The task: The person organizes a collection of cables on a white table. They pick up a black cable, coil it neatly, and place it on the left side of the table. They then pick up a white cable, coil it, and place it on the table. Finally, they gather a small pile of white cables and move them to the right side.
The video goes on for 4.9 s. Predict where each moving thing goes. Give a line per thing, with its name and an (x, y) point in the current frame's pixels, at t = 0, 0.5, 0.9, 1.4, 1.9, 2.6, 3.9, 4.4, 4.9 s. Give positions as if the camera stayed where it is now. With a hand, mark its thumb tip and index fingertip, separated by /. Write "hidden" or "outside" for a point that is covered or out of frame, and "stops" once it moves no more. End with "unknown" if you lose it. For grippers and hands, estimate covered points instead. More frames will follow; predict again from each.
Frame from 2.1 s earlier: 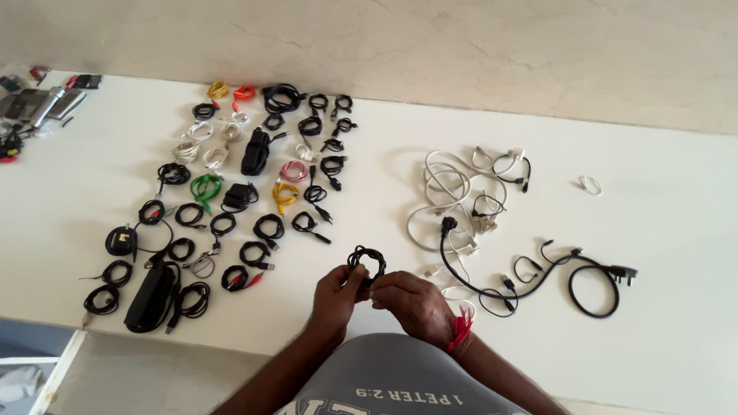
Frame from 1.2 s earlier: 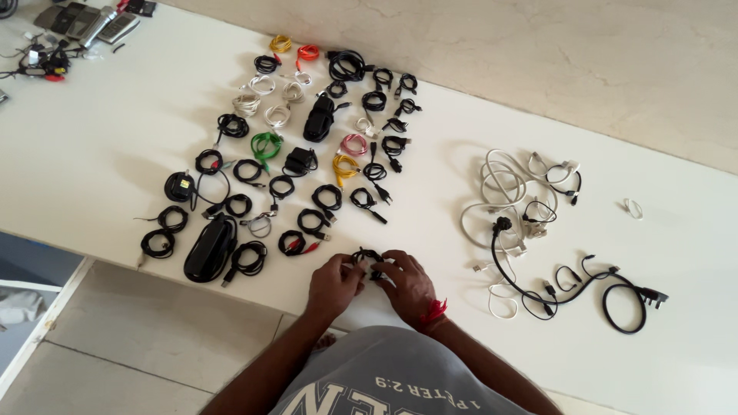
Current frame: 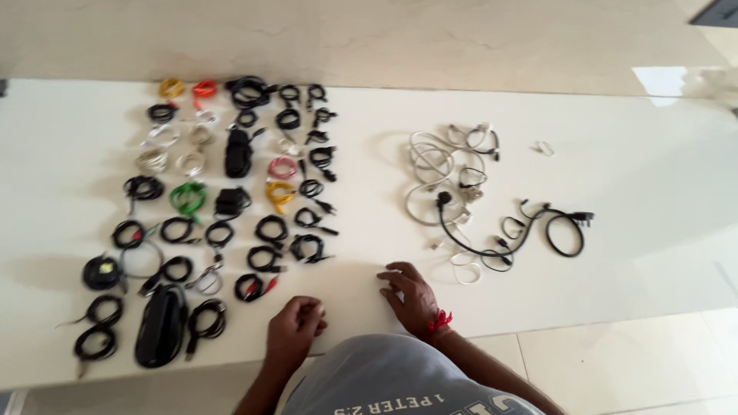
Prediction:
thick black power cord: (522, 240) (522, 240) (533, 235) (582, 168) (577, 134) (525, 180) (493, 196) (432, 184) (434, 264)
left hand: (320, 309)/(319, 306) (351, 291)/(346, 293) (352, 282)/(346, 290) (359, 283)/(356, 287) (421, 241)/(414, 230) (443, 196)/(453, 191) (435, 270)/(440, 260) (410, 226)/(416, 201) (404, 227)/(405, 221)
right hand: (383, 291)/(380, 277) (482, 252)/(479, 245) (475, 251)/(479, 248) (603, 116)/(601, 117) (721, 65)/(703, 62) (669, 130)/(663, 131) (500, 190)/(486, 180) (418, 249)/(419, 208) (446, 276)/(439, 270)

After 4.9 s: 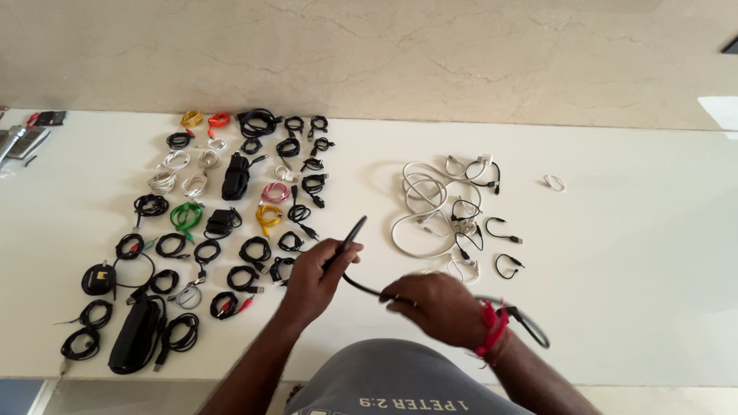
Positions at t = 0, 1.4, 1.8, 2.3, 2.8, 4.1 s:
thick black power cord: (378, 293) (360, 235) (357, 233) (353, 258) (386, 260) (343, 261)
left hand: (353, 252)/(358, 246) (305, 255)/(334, 253) (305, 246)/(324, 245) (334, 242)/(344, 246) (370, 281)/(381, 287) (348, 256)/(349, 258)
right hand: (390, 307)/(385, 300) (402, 271)/(392, 274) (418, 286)/(418, 277) (395, 306)/(393, 298) (402, 239)/(401, 230) (375, 319)/(376, 315)

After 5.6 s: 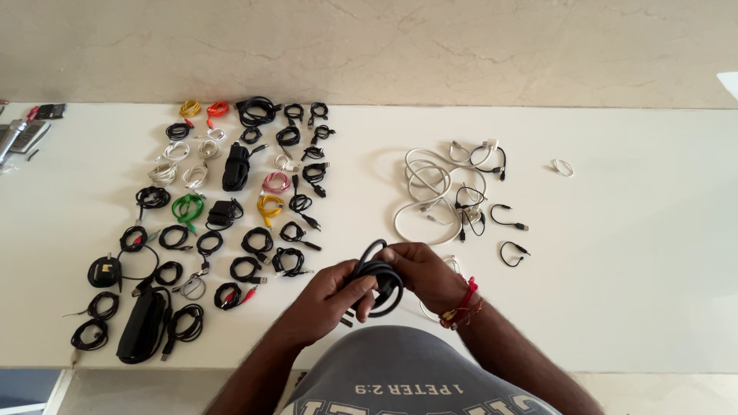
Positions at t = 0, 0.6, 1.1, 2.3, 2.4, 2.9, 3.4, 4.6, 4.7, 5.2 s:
thick black power cord: (376, 282) (368, 278) (363, 280) (367, 289) (368, 290) (371, 289) (373, 289) (363, 294) (364, 294) (369, 293)
left hand: (370, 278)/(372, 293) (363, 274)/(366, 285) (364, 276)/(364, 287) (361, 283)/(365, 282) (362, 285)/(364, 284) (378, 303)/(367, 279) (379, 323)/(371, 278) (355, 302)/(353, 273) (356, 303)/(356, 274) (355, 287)/(356, 284)
right hand: (386, 253)/(373, 269) (380, 287)/(371, 279) (388, 281)/(391, 272) (386, 300)/(375, 257) (387, 296)/(378, 258) (387, 279)/(380, 247) (398, 272)/(391, 253) (396, 288)/(380, 272) (394, 291)/(379, 272) (389, 297)/(384, 271)

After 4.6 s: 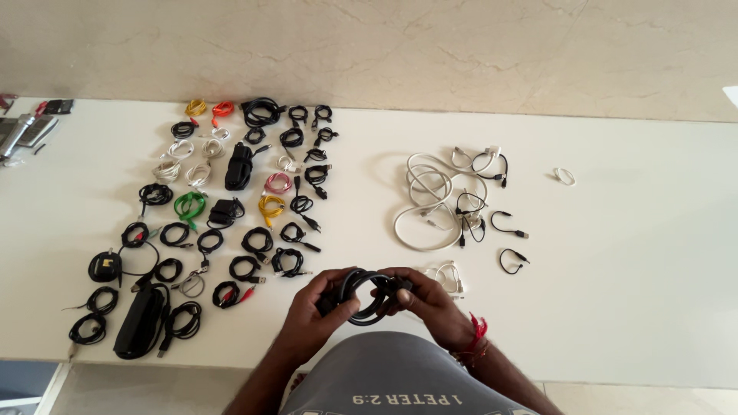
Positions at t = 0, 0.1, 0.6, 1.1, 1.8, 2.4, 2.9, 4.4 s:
thick black power cord: (364, 296) (366, 296) (371, 295) (371, 304) (279, 300) (284, 303) stops
thick white power cord: (430, 201) (430, 201) (430, 201) (430, 201) (430, 201) (430, 201) (438, 193) (591, 180)
left hand: (356, 304)/(355, 275) (357, 305)/(357, 276) (356, 289)/(357, 286) (358, 303)/(355, 298) (268, 309)/(253, 305) (266, 315)/(250, 311) (246, 322)/(235, 318) (479, 200)/(475, 206)
right hand: (398, 291)/(381, 274) (395, 294)/(381, 275) (390, 300)/(386, 274) (393, 309)/(387, 287) (312, 299)/(298, 283) (428, 265)/(423, 254) (452, 237)/(452, 233) outside

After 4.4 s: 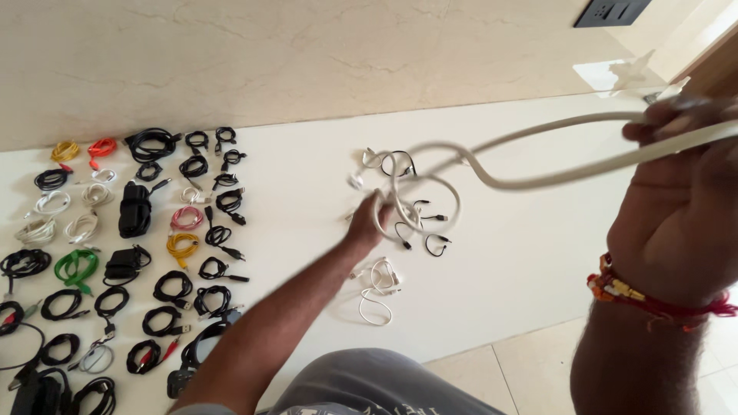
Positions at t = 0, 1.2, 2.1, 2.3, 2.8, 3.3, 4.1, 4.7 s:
thick white power cord: (479, 173) (458, 201) (431, 234) (415, 218) (475, 220) (449, 258) (475, 246) (432, 251)
left hand: (394, 203)/(392, 208) (329, 188)/(322, 182) (242, 217)/(246, 258) (231, 232)/(240, 272) (262, 278)/(272, 311) (222, 295)/(244, 317) (227, 277)/(256, 295) (288, 269)/(305, 259)
right hand: (711, 130)/(686, 124) (705, 188)/(687, 185) (610, 190)/(605, 204) (585, 210)/(591, 221) (643, 208)/(635, 183) (570, 258)/(572, 265) (635, 120)/(607, 120) (598, 182)/(593, 185)

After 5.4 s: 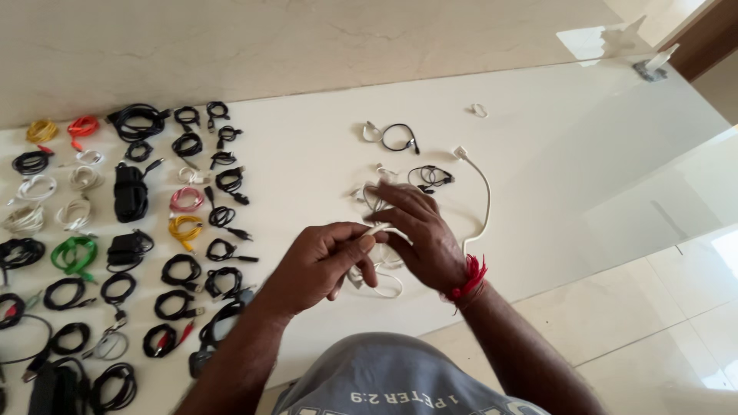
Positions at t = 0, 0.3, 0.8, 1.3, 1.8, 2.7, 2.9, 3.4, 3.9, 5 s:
thick white power cord: (398, 225) (395, 231) (407, 239) (402, 267) (418, 249) (373, 293) (374, 279) (378, 253) (331, 241) (375, 265)
left hand: (367, 240)/(383, 243) (366, 260)/(373, 254) (312, 254)/(340, 223) (340, 232)/(338, 206) (348, 236)/(375, 252) (326, 256)/(343, 272) (356, 269)/(364, 285) (345, 258)/(372, 275) (282, 237)/(305, 245) (359, 259)/(378, 274)
right hand: (372, 235)/(369, 215) (395, 212)/(386, 208) (401, 234)/(393, 215) (392, 267)/(383, 256) (383, 220)/(390, 207) (407, 313)/(390, 304) (399, 283)/(390, 274) (389, 232)/(368, 218) (388, 279)/(377, 263) (378, 239)/(363, 234)

